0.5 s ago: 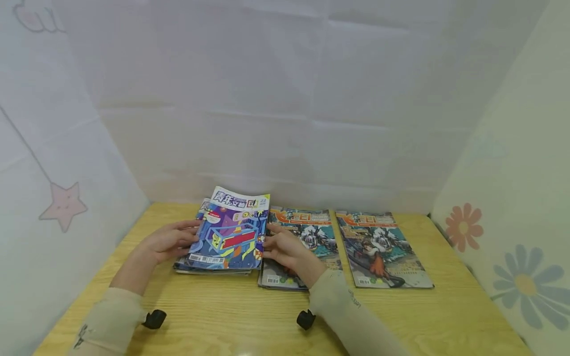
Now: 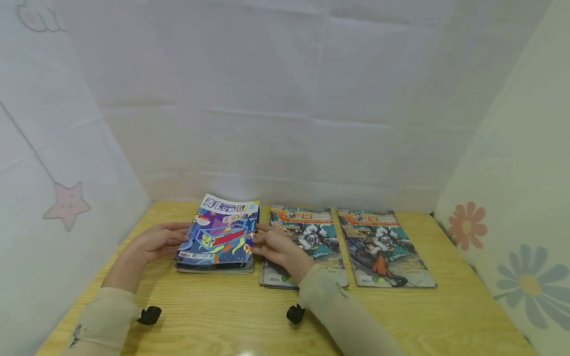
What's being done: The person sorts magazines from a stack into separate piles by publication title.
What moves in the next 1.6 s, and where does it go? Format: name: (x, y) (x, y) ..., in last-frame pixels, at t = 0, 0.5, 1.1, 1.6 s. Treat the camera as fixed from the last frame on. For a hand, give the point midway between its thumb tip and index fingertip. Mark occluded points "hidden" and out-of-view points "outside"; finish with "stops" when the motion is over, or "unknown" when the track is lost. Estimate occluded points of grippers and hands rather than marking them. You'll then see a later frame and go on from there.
left hand: (182, 230) (183, 232) (184, 229) (192, 215)
right hand: (247, 231) (249, 234) (264, 239) (284, 241)

